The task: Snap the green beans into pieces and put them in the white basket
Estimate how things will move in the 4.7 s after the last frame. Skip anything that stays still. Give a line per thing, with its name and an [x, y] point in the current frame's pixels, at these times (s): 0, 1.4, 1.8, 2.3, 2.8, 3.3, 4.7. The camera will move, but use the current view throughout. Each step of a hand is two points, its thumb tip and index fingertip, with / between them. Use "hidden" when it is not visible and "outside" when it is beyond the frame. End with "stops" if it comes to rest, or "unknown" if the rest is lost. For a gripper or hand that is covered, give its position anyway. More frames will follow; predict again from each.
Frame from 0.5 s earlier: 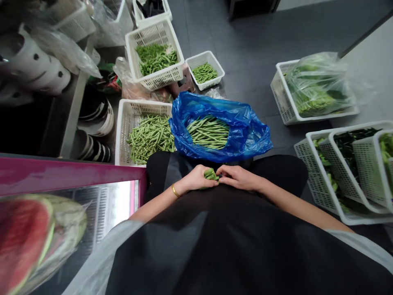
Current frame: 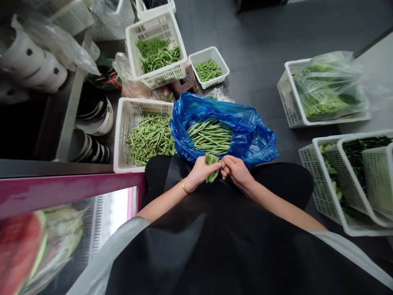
bunch of green bean pieces: [212, 167] [207, 175] [199, 173] [208, 185] [201, 160] hidden hidden
long green bean: hidden [224, 166] [232, 175] [219, 180] hidden hidden hidden
left hand: [221, 164]/[216, 166] [221, 181]/[216, 171] [206, 163]/[204, 164] [221, 190]/[215, 183] [211, 165]/[207, 162] [174, 133]/[172, 128] [211, 156]/[213, 161]
right hand: [224, 157]/[225, 168] [228, 176]/[226, 170] [231, 176]/[232, 173] [219, 186]/[227, 185] [229, 166]/[231, 175] [203, 147]/[203, 145] [218, 172]/[220, 179]

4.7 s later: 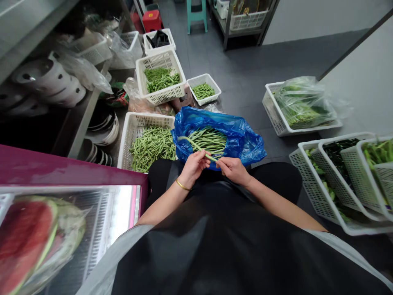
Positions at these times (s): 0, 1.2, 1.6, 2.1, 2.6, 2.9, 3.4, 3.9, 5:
long green bean: [198, 147] [223, 157] [217, 161] [212, 164] hidden hidden hidden hidden hidden
bunch of green bean pieces: hidden hidden hidden hidden [212, 171] [206, 165] [189, 151] [204, 160] [208, 176]
long green bean: hidden hidden hidden hidden hidden hidden hidden [204, 145] [223, 159]
left hand: [208, 149]/[211, 155] [190, 145]/[189, 151] [220, 159]/[215, 164] [215, 160]/[213, 163] [217, 173]/[215, 176] [214, 165]/[211, 169] [194, 148]/[193, 150] [210, 146]/[214, 148] [216, 167]/[217, 171]
right hand: [215, 162]/[217, 170] [221, 158]/[223, 156] [215, 162]/[216, 163] [214, 170]/[217, 169] [218, 166]/[223, 178] [208, 161]/[217, 166] [202, 149]/[205, 150] [218, 139]/[215, 141] [226, 151]/[223, 155]

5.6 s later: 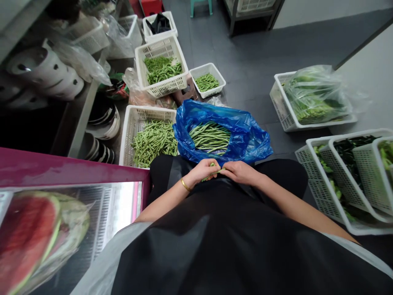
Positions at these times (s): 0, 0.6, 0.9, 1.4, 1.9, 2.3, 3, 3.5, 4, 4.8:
bunch of green bean pieces: [212, 168] [203, 160] [202, 156] [204, 157] [207, 171] [212, 180] [209, 170] [207, 160] [204, 163] [209, 157]
long green bean: hidden hidden hidden [209, 148] [207, 154] [228, 163] [222, 167] hidden hidden hidden
left hand: [223, 169]/[219, 170] [213, 154]/[206, 154] [209, 150]/[209, 150] [215, 148]/[212, 149] [216, 160]/[215, 160] [225, 176]/[225, 178] [222, 167]/[217, 167] [214, 150]/[214, 155] [213, 158]/[213, 162] [216, 145]/[216, 146]
right hand: [220, 172]/[225, 176] [222, 166]/[221, 164] [222, 135]/[224, 136] [216, 150]/[219, 158] [223, 187]/[220, 187] [237, 146]/[238, 148] [225, 169]/[225, 173] [220, 159]/[223, 163] [219, 129]/[218, 130] [219, 139]/[218, 139]

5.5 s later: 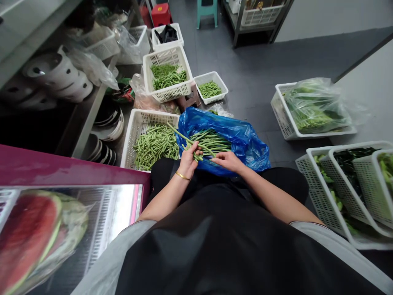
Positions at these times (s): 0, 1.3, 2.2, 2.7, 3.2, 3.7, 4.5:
bunch of green bean pieces: [196, 155] [205, 169] [201, 166] [209, 178] [208, 171] [199, 164] [218, 166]
long green bean: [191, 142] [219, 187] [213, 185] hidden hidden hidden hidden
left hand: [199, 141]/[198, 144] [213, 159]/[211, 163] [207, 160]/[205, 161] [218, 177]/[217, 176] [216, 174]/[216, 169] [204, 162]/[208, 157] [228, 168]/[223, 164]
right hand: [211, 159]/[214, 164] [215, 189]/[210, 188] [212, 188]/[210, 186] [223, 180]/[221, 173] [226, 179]/[232, 187] [227, 141]/[227, 142] [224, 182]/[228, 185]

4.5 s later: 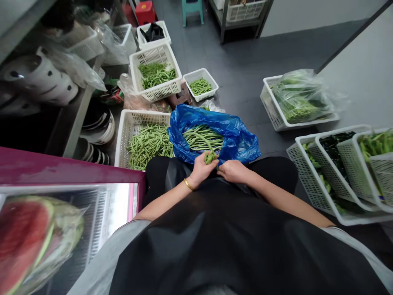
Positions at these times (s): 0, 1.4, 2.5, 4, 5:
bunch of green bean pieces: [210, 157] [202, 167] [197, 162] hidden hidden
long green bean: hidden [210, 145] [220, 152] hidden hidden
left hand: [219, 158]/[215, 155] [208, 165]/[209, 163] [206, 162]/[205, 158] [160, 121]/[148, 112] [214, 152]/[210, 155]
right hand: [218, 173]/[222, 176] [209, 156]/[209, 156] [215, 165]/[221, 170] [214, 149]/[215, 152] [216, 149]/[212, 148]

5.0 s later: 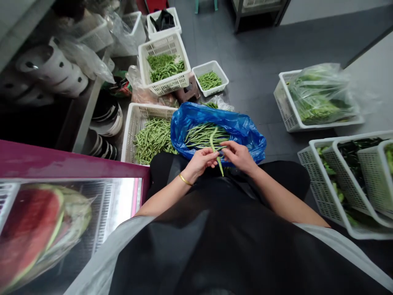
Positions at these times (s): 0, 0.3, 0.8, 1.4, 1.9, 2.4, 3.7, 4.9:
long green bean: [216, 152] [206, 148] [209, 146] [221, 154] [217, 157] hidden hidden hidden
bunch of green bean pieces: hidden hidden hidden hidden [204, 153] [212, 164] [194, 157] [200, 153]
left hand: [220, 154]/[215, 156] [212, 150]/[212, 153] [212, 156]/[214, 162] [214, 158]/[214, 163] [216, 156]/[212, 154] [217, 168]/[209, 169] [200, 151]/[200, 151] [214, 151]/[209, 152]
right hand: [222, 150]/[218, 149] [219, 167]/[223, 174] [225, 192]/[227, 188] [216, 156]/[216, 161] [212, 168]/[214, 173] [216, 167]/[222, 173] [215, 137]/[215, 137] [207, 140]/[210, 142]

